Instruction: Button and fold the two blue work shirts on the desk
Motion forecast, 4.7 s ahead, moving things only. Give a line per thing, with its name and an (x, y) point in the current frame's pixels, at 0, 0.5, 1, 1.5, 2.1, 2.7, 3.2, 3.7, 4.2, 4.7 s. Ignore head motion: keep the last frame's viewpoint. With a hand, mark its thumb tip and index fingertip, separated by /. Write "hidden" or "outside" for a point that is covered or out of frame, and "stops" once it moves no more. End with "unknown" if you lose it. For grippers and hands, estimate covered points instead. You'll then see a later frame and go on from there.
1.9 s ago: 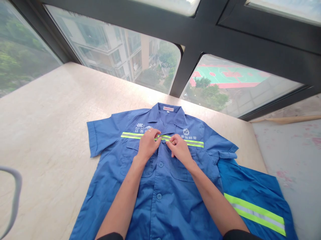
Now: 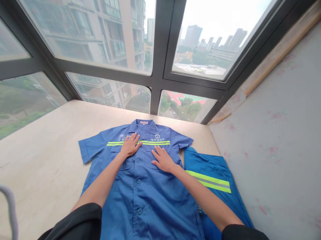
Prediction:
periwinkle blue work shirt: (139, 175) (139, 175) (139, 175) (139, 175) (139, 175) (126, 180) (125, 177) (124, 178) (126, 176) (126, 176)
left hand: (141, 143)/(139, 135) (137, 141)/(133, 133) (130, 170)/(120, 158) (110, 189)/(104, 173) (108, 184)/(103, 176) (164, 150)/(162, 142) (165, 151)/(162, 141) (166, 143)/(163, 138) (167, 142)/(165, 133) (162, 139)/(163, 136)
right hand: (152, 162)/(152, 151) (155, 166)/(157, 154) (164, 169)/(165, 157) (190, 180)/(196, 169) (184, 174)/(187, 163) (178, 147)/(176, 149) (174, 134)/(175, 138) (174, 140)/(176, 140) (180, 146)/(181, 146) (165, 143)/(163, 143)

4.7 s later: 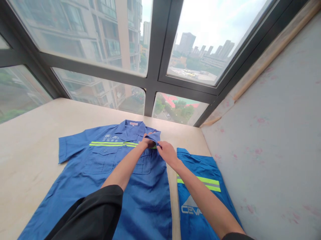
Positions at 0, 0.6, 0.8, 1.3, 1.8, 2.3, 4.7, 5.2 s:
left hand: (156, 141)/(157, 138) (154, 136)/(155, 134) (146, 128)/(148, 129) (161, 137)/(157, 133) (156, 132)/(155, 133) (157, 133)/(159, 133) unknown
right hand: (158, 146)/(156, 145) (153, 162)/(152, 161) (152, 166)/(149, 162) (151, 173)/(149, 163) (156, 167)/(158, 156) (155, 173)/(158, 161) (104, 165)/(103, 152) (95, 164)/(94, 158)

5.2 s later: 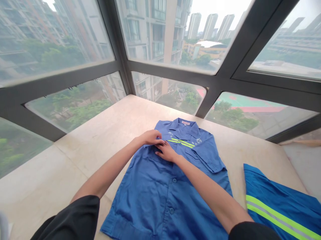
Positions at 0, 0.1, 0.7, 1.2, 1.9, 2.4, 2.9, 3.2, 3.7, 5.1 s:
left hand: (162, 138)/(160, 137) (163, 139)/(161, 138) (160, 144)/(158, 135) (158, 145)/(154, 137) (177, 152)/(172, 141) (198, 179)/(192, 163) (211, 205)/(200, 185) (212, 235)/(200, 205) outside/(201, 227) outside/(211, 230)
right hand: (157, 152)/(155, 146) (162, 150)/(159, 150) (154, 132)/(153, 127) (158, 134)/(159, 126) (208, 219)/(202, 201) outside/(209, 214) (217, 232)/(212, 214) (215, 206)/(209, 190) (204, 184)/(203, 169) (206, 218)/(199, 200)

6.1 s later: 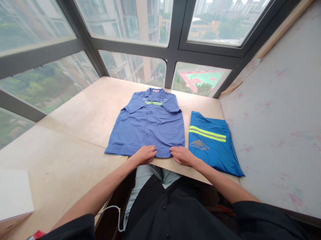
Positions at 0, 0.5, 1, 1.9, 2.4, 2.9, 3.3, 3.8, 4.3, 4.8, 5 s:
periwinkle blue work shirt: (149, 123) (151, 122) (150, 121) (150, 116) (140, 122) (140, 139) (146, 131) (145, 130) (149, 129) (149, 128) (148, 126)
right hand: (174, 156)/(170, 155) (173, 156)/(171, 151) (173, 143)/(170, 142) (181, 126)/(182, 126) (185, 130)/(187, 130) (178, 116)/(179, 117) (167, 108)/(169, 109) (172, 111)/(174, 114) (168, 109)/(169, 110) (171, 107)/(172, 109) (171, 106)/(171, 104)

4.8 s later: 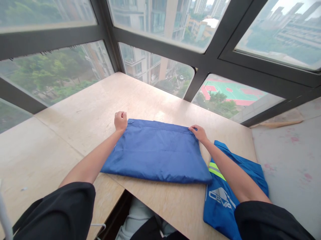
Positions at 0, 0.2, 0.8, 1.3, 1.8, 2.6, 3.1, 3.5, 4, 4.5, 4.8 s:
periwinkle blue work shirt: (158, 151) (158, 150) (158, 150) (158, 150) (158, 150) (158, 150) (150, 151) (140, 145) (140, 149) (141, 152) (144, 153)
left hand: (126, 114)/(127, 115) (138, 123)/(138, 120) (149, 133)/(149, 125) (129, 132)/(131, 126) (156, 149)/(153, 140) (122, 158)/(117, 149) (111, 153)/(108, 144) (102, 147)/(99, 140) (161, 159)/(158, 148) (162, 161)/(159, 150) (166, 166)/(164, 154)
right hand: (190, 127)/(190, 129) (191, 127)/(191, 124) (174, 140)/(174, 132) (182, 141)/(182, 133) (154, 166)/(154, 153) (177, 167)/(183, 156) (188, 170)/(191, 159) (187, 196)/(183, 184) (176, 199)/(177, 194) (179, 196)/(182, 203) (188, 200)/(189, 204)

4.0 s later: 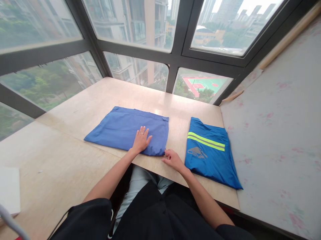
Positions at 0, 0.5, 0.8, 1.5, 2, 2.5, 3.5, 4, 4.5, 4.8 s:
periwinkle blue work shirt: (131, 131) (132, 131) (135, 133) (142, 135) (142, 135) (142, 135) (145, 136) (154, 133) (160, 134) (162, 136)
left hand: (150, 136)/(147, 129) (150, 138)/(148, 131) (154, 140)/(152, 133) (160, 142)/(159, 135) (139, 138)/(137, 132) (88, 150)/(86, 148) (122, 137)/(123, 127) (142, 140)/(150, 125) (174, 151)/(180, 142) (177, 155)/(183, 150)
right hand: (163, 160)/(164, 157) (165, 157)/(168, 161) (172, 158)/(173, 160) (158, 149)/(158, 141) (162, 152)/(166, 144) (154, 143)/(156, 140) unknown

